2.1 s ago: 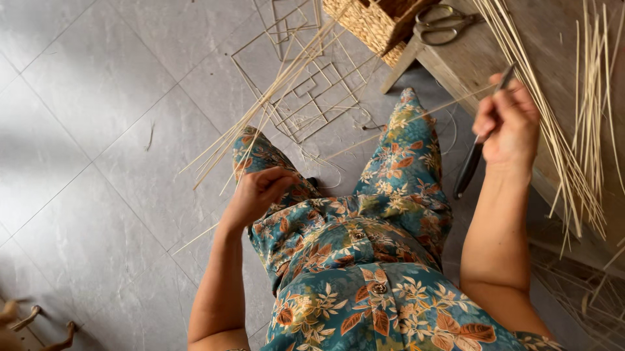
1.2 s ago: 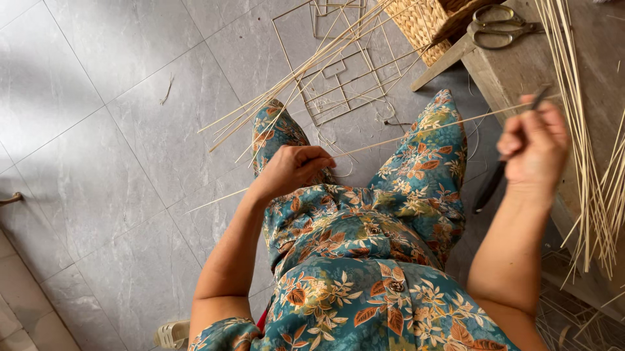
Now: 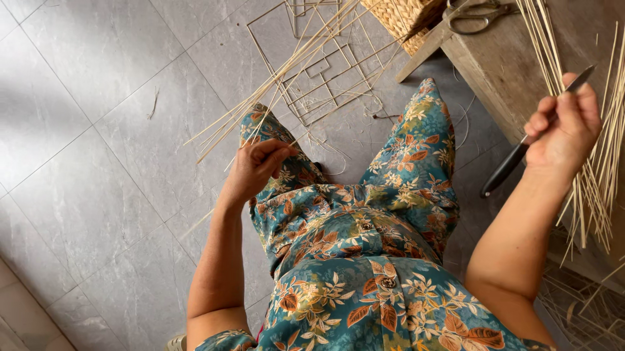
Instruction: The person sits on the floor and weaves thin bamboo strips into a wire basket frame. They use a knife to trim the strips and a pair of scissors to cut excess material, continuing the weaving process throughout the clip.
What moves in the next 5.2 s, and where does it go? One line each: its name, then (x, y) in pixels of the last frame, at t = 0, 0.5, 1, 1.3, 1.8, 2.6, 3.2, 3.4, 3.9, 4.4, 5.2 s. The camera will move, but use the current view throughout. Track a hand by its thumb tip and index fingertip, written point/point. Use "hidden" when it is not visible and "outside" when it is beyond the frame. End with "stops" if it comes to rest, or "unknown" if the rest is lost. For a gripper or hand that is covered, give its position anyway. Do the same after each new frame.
black-handled knife: (539, 132) (411, 164) (515, 137) (415, 156) (460, 136) (410, 159) (397, 168) (424, 158) (435, 164) (439, 153) (417, 159)
thin bamboo strip: (366, 119) (411, 123) (342, 127) (389, 103) (405, 116) (430, 117) (421, 105) (403, 120) (383, 120) (387, 134) (400, 123)
left hand: (288, 148)/(295, 152) (362, 149)/(367, 151) (293, 150)/(298, 153) (334, 140)/(340, 143) (336, 149)/(340, 154) (360, 146)/(365, 148) (355, 149)/(360, 152) (342, 158)/(347, 162) (325, 150)/(331, 151) (328, 165)/(333, 167) (341, 153)/(346, 156)
right hand: (563, 86)/(563, 78) (401, 140)/(392, 125) (545, 95)/(546, 80) (408, 134)/(401, 112) (458, 104)/(452, 95) (399, 132)/(389, 121) (380, 142)/(369, 128) (419, 127)/(412, 116) (429, 128)/(423, 108) (438, 120)/(431, 112) (403, 133)/(393, 122)

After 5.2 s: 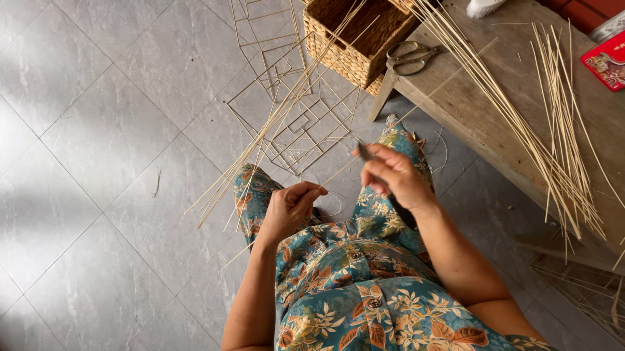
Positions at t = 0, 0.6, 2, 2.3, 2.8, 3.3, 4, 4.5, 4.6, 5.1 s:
black-handled knife: (386, 183) (430, 177) (371, 221) (379, 194) (399, 171) (388, 184) (468, 134) (370, 190) (369, 190) (452, 135)
thin bamboo strip: (363, 155) (338, 155) (137, 159) (300, 164) (378, 143) (365, 157) (349, 161) (358, 150) (359, 149) (334, 161)
left hand: (318, 191)/(324, 193) (296, 195)/(303, 197) (251, 154)/(250, 140) (317, 164)/(321, 153) (315, 180)/(316, 160) (333, 188)/(339, 185) (273, 207)/(279, 207) (306, 189)/(312, 190) (312, 189)/(317, 190) (272, 205)/(278, 205)
right hand: (368, 163)/(357, 155) (421, 139)/(414, 124) (355, 207)/(334, 194) (376, 171)/(364, 147) (403, 142)/(393, 122) (378, 156)/(370, 140) (477, 93)/(472, 88) (350, 173)/(338, 156) (347, 172)/(336, 162) (455, 96)/(448, 91)

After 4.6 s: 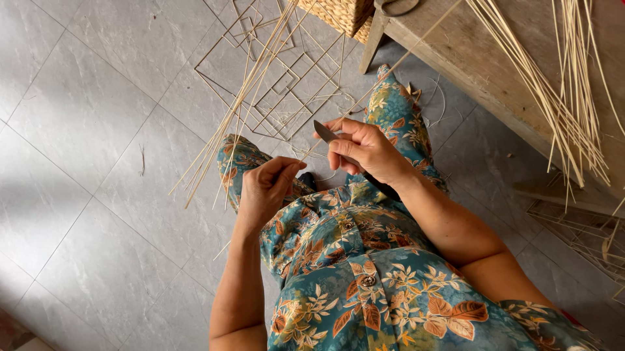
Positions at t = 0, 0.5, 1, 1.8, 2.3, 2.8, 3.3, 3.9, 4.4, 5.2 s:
black-handled knife: (355, 161) (452, 85) (360, 157) (376, 139) (381, 121) (398, 133) (436, 126) (385, 150) (406, 130) (497, 56)
thin bamboo strip: (342, 117) (318, 132) (335, 131) (315, 122) (330, 124) (298, 130) (338, 124) (323, 130) (323, 145) (304, 136)
left hand: (295, 166)/(301, 166) (257, 187)/(263, 186) (297, 164)/(304, 164) (273, 158)/(280, 158) (279, 168)/(284, 167) (270, 162)/(277, 161) (282, 171)/(287, 170) (281, 165)/(287, 165) (271, 187)/(276, 186) (284, 165)/(290, 163)
right hand: (331, 144)/(317, 134) (445, 45)/(436, 40) (334, 146)/(320, 133) (362, 123)/(347, 98) (384, 96)/(374, 86) (367, 125)/(353, 99) (370, 106)/(361, 103) (349, 142)/(334, 117) (383, 104)/(373, 95) (455, 39)/(457, 38)

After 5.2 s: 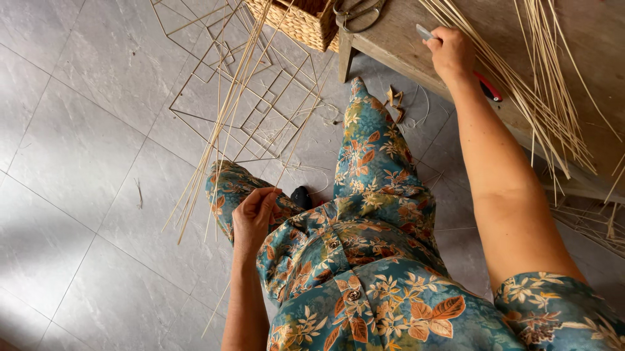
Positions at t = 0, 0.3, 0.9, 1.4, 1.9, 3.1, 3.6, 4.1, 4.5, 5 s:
metal scissors: (365, 10) (365, 10) outside (386, 6) (392, 10) (387, 87) (394, 32) (387, 25) (394, 24) (394, 24)
thin bamboo strip: (288, 161) (285, 161) (284, 158) (284, 161) (279, 169) (278, 174) (282, 168) (291, 159) (324, 172) (509, 61)
left hand: (273, 193)/(278, 190) (272, 192)/(278, 188) (273, 192)/(278, 187) (272, 192)/(278, 189) (269, 198)/(275, 193) (266, 195)/(270, 191) (268, 195)/(273, 189) (274, 188)/(278, 183) (315, 176)/(316, 174) (235, 169)/(232, 161)
right hand: (426, 39)/(428, 37) (431, 31)/(435, 19) (334, 36)/(339, 8) (368, 38)/(382, 32) (392, 14)/(389, 9) (385, 110)/(379, 90) (394, 48)/(401, 21) (396, 37)/(403, 11) (352, 157)/(348, 150) (527, 73)/(520, 67)

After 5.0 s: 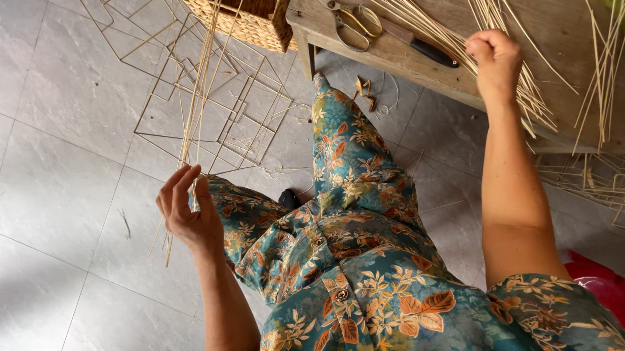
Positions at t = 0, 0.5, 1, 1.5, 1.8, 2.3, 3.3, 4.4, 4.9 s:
black-handled knife: (414, 42) (414, 42) (399, 46) (407, 70) (359, 124) (320, 151) (318, 168) (253, 191) (339, 97)
thin bamboo strip: (459, 36) (494, 38) hidden hidden hidden hidden hidden hidden hidden
thin bamboo strip: hidden hidden hidden hidden hidden (203, 150) (240, 163) (275, 161) (261, 188)
left hand: (205, 177)/(200, 169) (215, 195)/(215, 190) (247, 200)/(249, 192) (193, 195)/(191, 191) (203, 161)/(196, 159) (205, 152)/(202, 155) (231, 194)/(235, 188) (261, 196)/(266, 188) (237, 229)/(243, 224)
right hand: (478, 45)/(470, 40) (484, 42)/(482, 42) (416, 48)/(411, 35) (431, 67)/(427, 59) (380, 105)/(376, 103) (338, 141)/(331, 137) (337, 138)/(324, 138) (288, 165)/(278, 147) (377, 47)/(370, 39)

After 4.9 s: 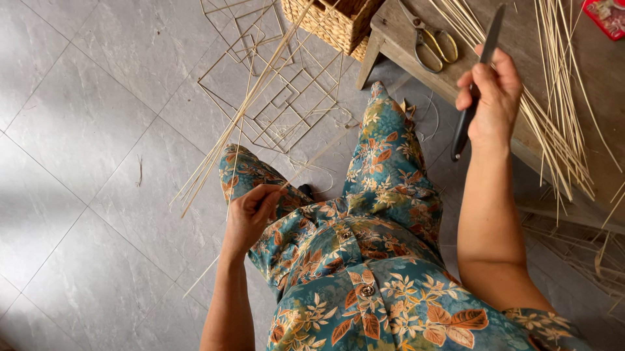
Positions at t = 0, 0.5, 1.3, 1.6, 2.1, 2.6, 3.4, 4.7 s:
black-handled knife: (478, 84) (367, 148) (430, 116) (424, 101) (479, 89) (373, 148) (370, 157) (399, 126)
thin bamboo strip: (312, 161) (343, 138) (317, 146) (317, 152) (309, 152) (339, 141) stops
left hand: (278, 192)/(283, 190) (309, 174)/(314, 170) (281, 181)/(286, 178) (283, 184)/(289, 180) (280, 181)/(287, 179) (307, 170)/(312, 167) (307, 166)/(312, 164) (304, 172)/(309, 170)
right hand: (474, 62)/(470, 53) (354, 140)/(347, 134) (428, 103)/(433, 63) (421, 87)/(434, 44) (486, 61)/(503, 33) (355, 138)/(350, 125) (355, 149)/(344, 128) (388, 112)/(382, 106)

